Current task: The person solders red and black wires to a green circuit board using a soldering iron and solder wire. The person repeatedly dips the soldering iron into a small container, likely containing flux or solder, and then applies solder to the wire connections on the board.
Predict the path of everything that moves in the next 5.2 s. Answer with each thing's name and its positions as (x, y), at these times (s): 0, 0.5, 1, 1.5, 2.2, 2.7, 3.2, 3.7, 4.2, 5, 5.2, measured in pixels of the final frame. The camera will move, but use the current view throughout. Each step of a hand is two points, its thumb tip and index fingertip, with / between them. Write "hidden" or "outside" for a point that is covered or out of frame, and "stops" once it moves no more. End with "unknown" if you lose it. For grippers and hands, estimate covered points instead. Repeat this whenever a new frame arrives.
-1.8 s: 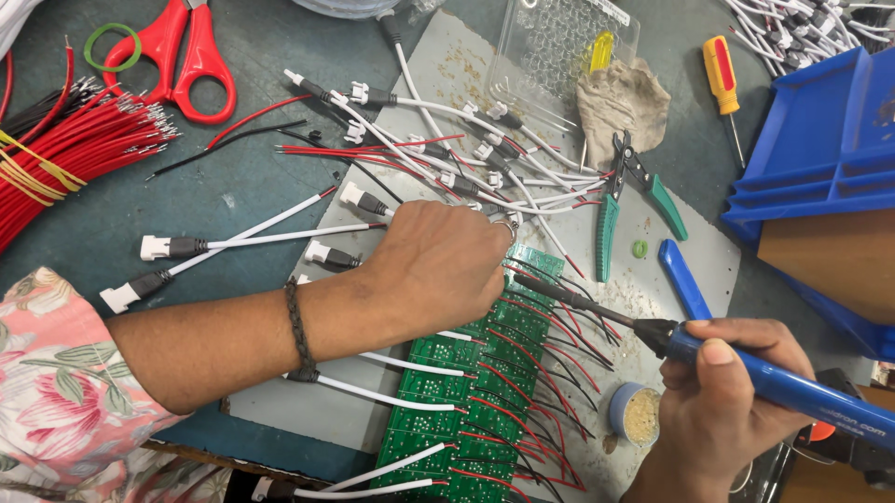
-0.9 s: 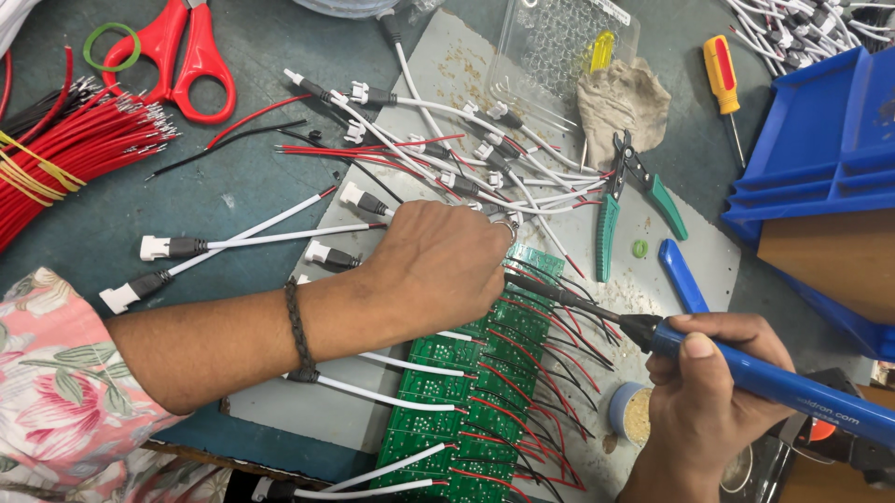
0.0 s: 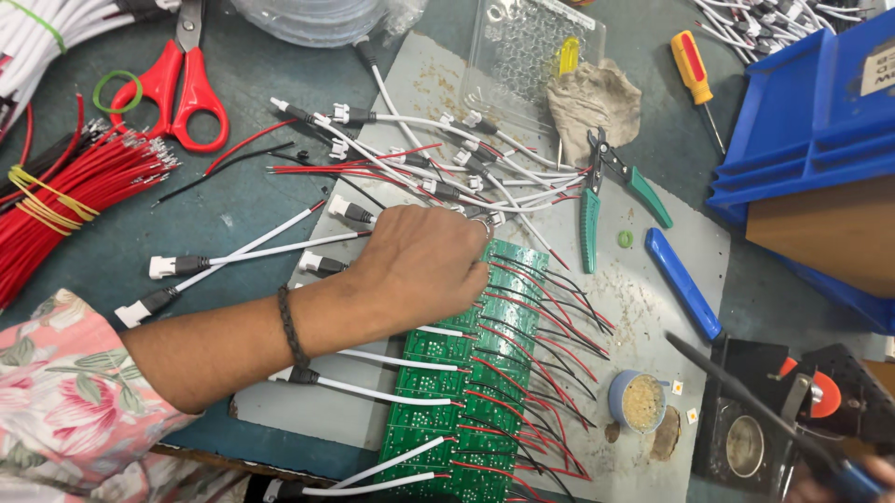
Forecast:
blue soldering iron: (832, 461) outside outside outside (849, 477) (857, 494) (746, 384) (667, 332) (656, 329) (667, 334) (665, 334)
white connector cable: (380, 221) (384, 224) (391, 225) (435, 238) (436, 253) (433, 254) (380, 229) (375, 222) stops
right hand: (876, 430)/(850, 420) (866, 490)/(842, 478) unknown

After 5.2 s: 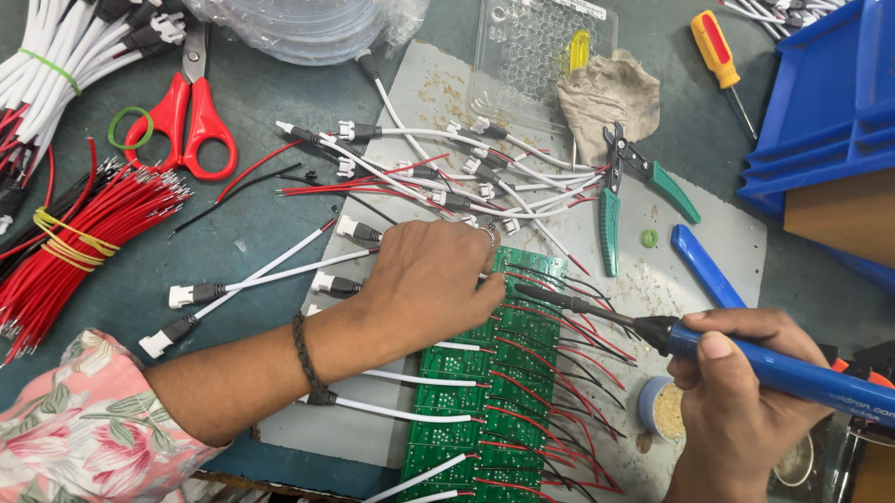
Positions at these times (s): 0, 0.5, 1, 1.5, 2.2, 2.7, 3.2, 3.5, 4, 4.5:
blue soldering iron: (702, 345) (706, 346) (711, 350) (708, 352) (717, 350) (747, 356) (736, 344) (734, 353) (740, 377) (716, 355)
white connector cable: (387, 240) (386, 240) (388, 237) (389, 238) (393, 232) (462, 248) (468, 263) (468, 260) (464, 264) (397, 264)
left hand: (494, 277)/(470, 271) (492, 276)/(473, 270) (494, 276)/(472, 269) (493, 281)/(477, 266) (494, 275)/(478, 263) (472, 258)/(461, 248) (443, 267)/(425, 254) (444, 265)/(423, 252) (443, 266)/(413, 265) (372, 77)/(368, 66)
right hand: (715, 338)/(708, 334) (722, 338)/(712, 337) (734, 345)/(718, 342) (728, 348)/(711, 343) (746, 351)/(729, 343) (772, 362)/(758, 352) (758, 351)/(804, 350) (755, 363)/(803, 364) (774, 391)/(787, 369) (728, 345)/(728, 324)

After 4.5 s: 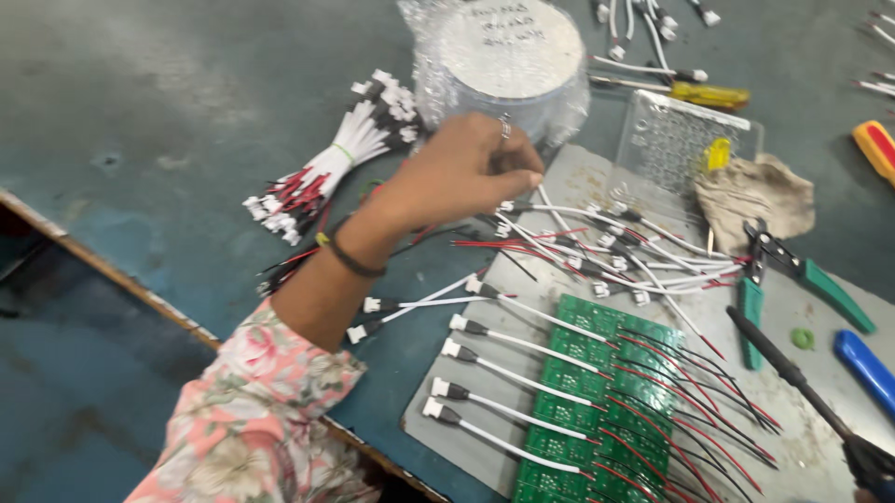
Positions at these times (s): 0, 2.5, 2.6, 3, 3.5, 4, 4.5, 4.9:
blue soldering iron: (867, 461) hidden hidden (887, 435) (855, 427) (859, 429) (849, 420) (838, 412)
white connector cable: (434, 302) (378, 211) (388, 187) (552, 347) (599, 372) (600, 371) (604, 385) (607, 393)
left hand: (530, 180)/(529, 176) (366, 196)/(372, 181) (381, 191)/(388, 169) (569, 362)/(579, 347) (619, 390)/(630, 373) (621, 390)/(633, 375) (627, 404)/(640, 390) (629, 417)/(647, 402)

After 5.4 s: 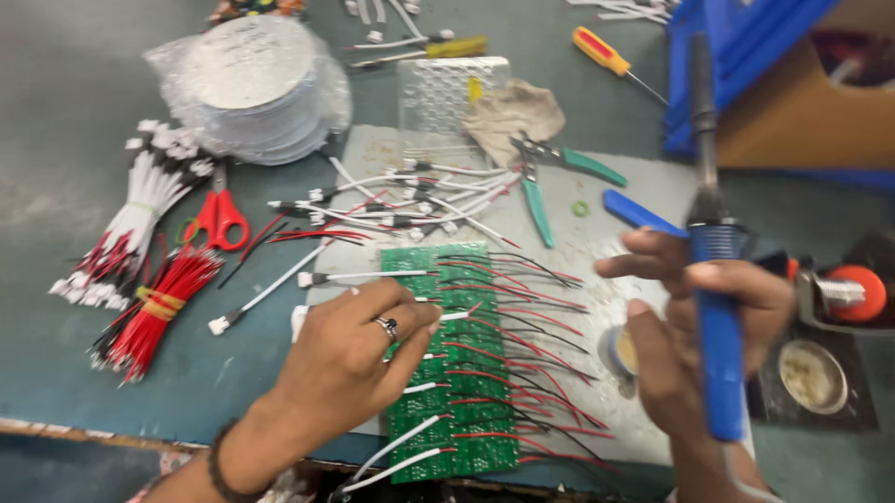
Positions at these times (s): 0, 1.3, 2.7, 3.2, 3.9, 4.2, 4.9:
blue soldering iron: (715, 254) (873, 389) (885, 388) (891, 393) (865, 379) (842, 392) outside
white connector cable: (442, 319) (590, 250) (594, 234) (590, 231) (516, 276) (409, 282) (402, 250)
left hand: (426, 334)/(432, 318) (619, 320)/(610, 313) (623, 321)/(636, 316) (617, 317)/(628, 312) (552, 306)/(566, 292) (460, 305)/(470, 286) (382, 267)/(387, 251)
right hand: (624, 303)/(697, 275) (776, 366)/(838, 379) (785, 361)/(855, 379) (785, 361)/(853, 379) (782, 360)/(833, 382) (807, 373)/(797, 370) outside

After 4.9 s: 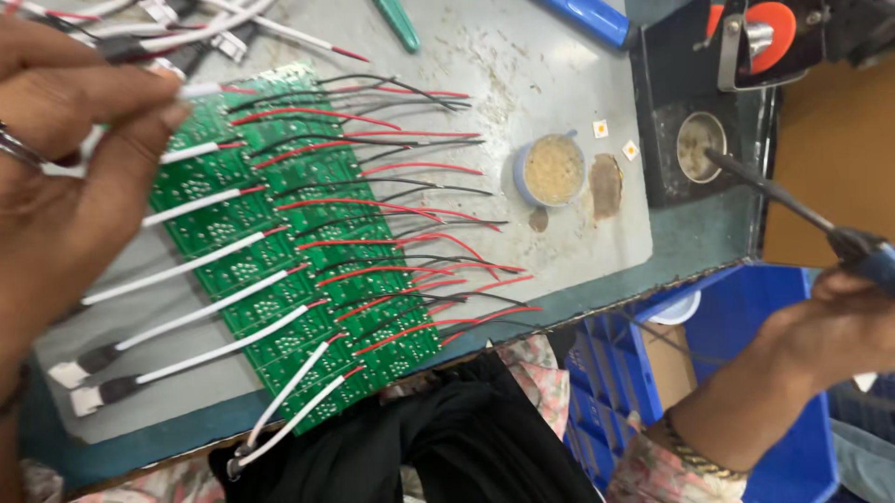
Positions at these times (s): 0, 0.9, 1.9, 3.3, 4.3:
blue soldering iron: (870, 257) (822, 146) (867, 170) (596, 116) (457, 111)
white connector cable: (182, 92) hidden (140, 70) outside outside
left hand: (152, 133)/(146, 99) (164, 147)/(158, 134) (180, 141)/(168, 138) (153, 136)/(137, 131) (159, 145)/(147, 142)
right hand: outside/(852, 265) (865, 144)/(832, 140) outside/(877, 163) (593, 88)/(580, 111) (472, 80)/(470, 99)

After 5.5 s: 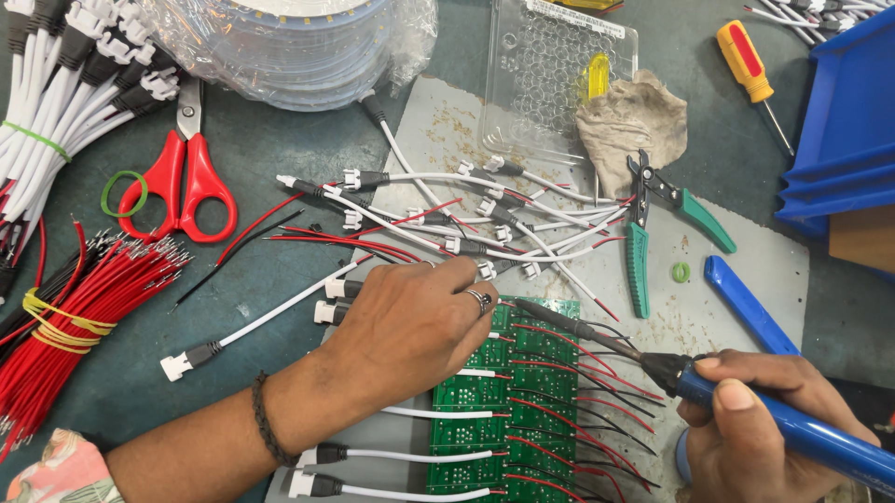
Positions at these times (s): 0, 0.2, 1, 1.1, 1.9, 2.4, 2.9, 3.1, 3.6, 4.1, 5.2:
left hand: (490, 321)/(481, 305) (488, 322)/(483, 303) (493, 323)/(482, 306) (492, 324)/(481, 308) (490, 327)/(484, 309) (486, 326)/(483, 308) (485, 327)/(478, 312) (486, 327)/(480, 311) (487, 319)/(472, 308) (496, 308)/(484, 285) (494, 303)/(470, 299)
right hand: (731, 384)/(725, 391) (740, 388)/(741, 395) (730, 385)/(737, 392) (729, 386)/(734, 390) (738, 387)/(722, 386) (726, 384)/(714, 389) (752, 394)/(732, 401) (745, 387)/(725, 392) (733, 390)/(719, 388) (722, 380)/(708, 372) (735, 383)/(717, 380)

